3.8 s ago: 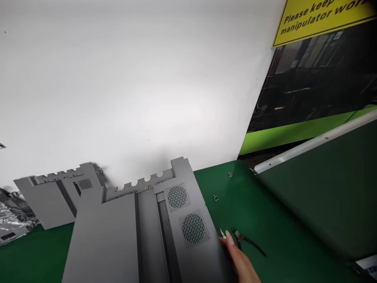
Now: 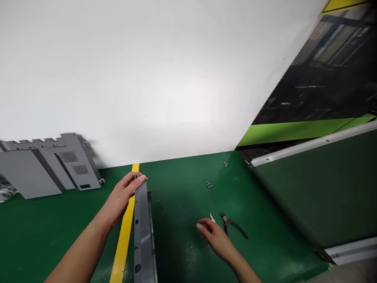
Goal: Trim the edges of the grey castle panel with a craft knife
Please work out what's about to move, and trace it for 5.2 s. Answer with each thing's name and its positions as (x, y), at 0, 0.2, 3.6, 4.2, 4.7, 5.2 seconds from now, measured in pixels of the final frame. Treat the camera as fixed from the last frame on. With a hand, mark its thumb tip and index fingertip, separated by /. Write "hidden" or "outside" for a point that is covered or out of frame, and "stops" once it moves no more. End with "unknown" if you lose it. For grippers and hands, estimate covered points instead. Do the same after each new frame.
grey castle panel: (143, 236) (134, 255) outside outside outside outside
craft knife: (213, 220) (215, 228) hidden hidden (118, 203) (118, 201)
left hand: (145, 176)/(148, 180) (137, 178)/(139, 182) (112, 192)/(118, 193) (108, 192)/(114, 196) (94, 184)/(117, 191) (101, 183)/(113, 193)
right hand: (202, 236)/(200, 238) (217, 237)/(216, 233) unknown

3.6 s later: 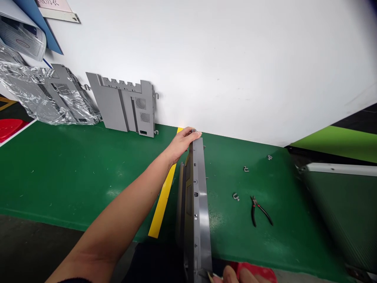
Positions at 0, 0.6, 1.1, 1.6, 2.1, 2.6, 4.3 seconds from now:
grey castle panel: (196, 212) (193, 202) (193, 190) (193, 192) (193, 192) (193, 193) hidden
craft knife: hidden hidden (205, 142) (203, 142) (202, 142) (200, 141) (198, 153)
left hand: (203, 132)/(200, 137) (201, 131)/(197, 137) (190, 121)/(195, 136) (193, 123)/(194, 135) stops

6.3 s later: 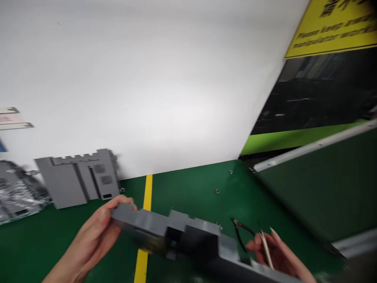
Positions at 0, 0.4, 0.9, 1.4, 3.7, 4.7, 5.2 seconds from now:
grey castle panel: (191, 242) (183, 251) (153, 255) (169, 234) (163, 245) stops
craft knife: (266, 250) (243, 249) (175, 224) (198, 224) hidden hidden hidden
left hand: (110, 200)/(130, 203) (124, 216)/(135, 217) (140, 184)/(151, 179) (161, 174)/(170, 181) (158, 177)/(163, 181) stops
right hand: (273, 232)/(261, 242) (240, 221)/(228, 231) (165, 205)/(166, 209) (193, 201)/(188, 210) unknown

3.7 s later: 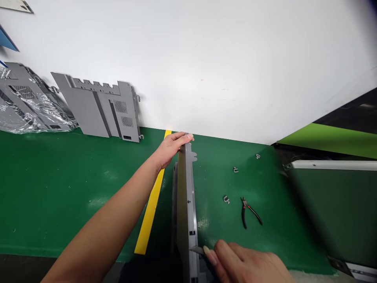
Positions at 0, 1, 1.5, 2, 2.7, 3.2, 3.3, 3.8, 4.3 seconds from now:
grey castle panel: (187, 212) (185, 209) (185, 210) (185, 207) (183, 200) stops
craft knife: hidden hidden hidden (210, 220) (193, 145) (192, 147) (192, 148) (193, 152) (192, 146)
left hand: (194, 135)/(195, 142) (191, 135)/(193, 142) (191, 135)/(193, 142) (191, 134)/(193, 142) (184, 128)/(190, 140) stops

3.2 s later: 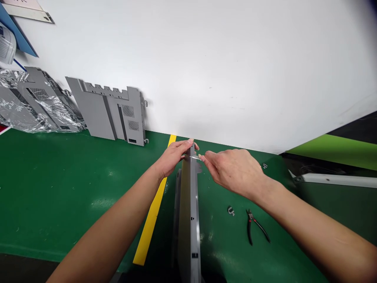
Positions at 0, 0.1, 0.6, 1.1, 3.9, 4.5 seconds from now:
grey castle panel: (190, 216) (190, 217) (189, 218) (189, 215) hidden (158, 219)
craft knife: (201, 158) (201, 159) (202, 164) (201, 156) (230, 259) (232, 263)
right hand: (204, 159)/(217, 168) (204, 159)/(217, 168) (203, 164)/(216, 174) (202, 158)/(214, 166) (228, 252)/(225, 259) (230, 253)/(226, 259)

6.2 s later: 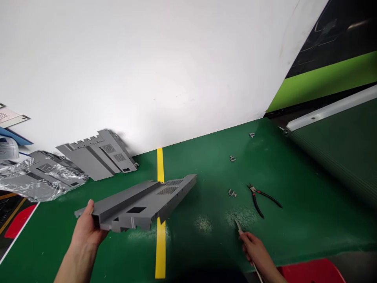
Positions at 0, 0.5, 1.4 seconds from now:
grey castle panel: hidden (134, 203) (165, 219)

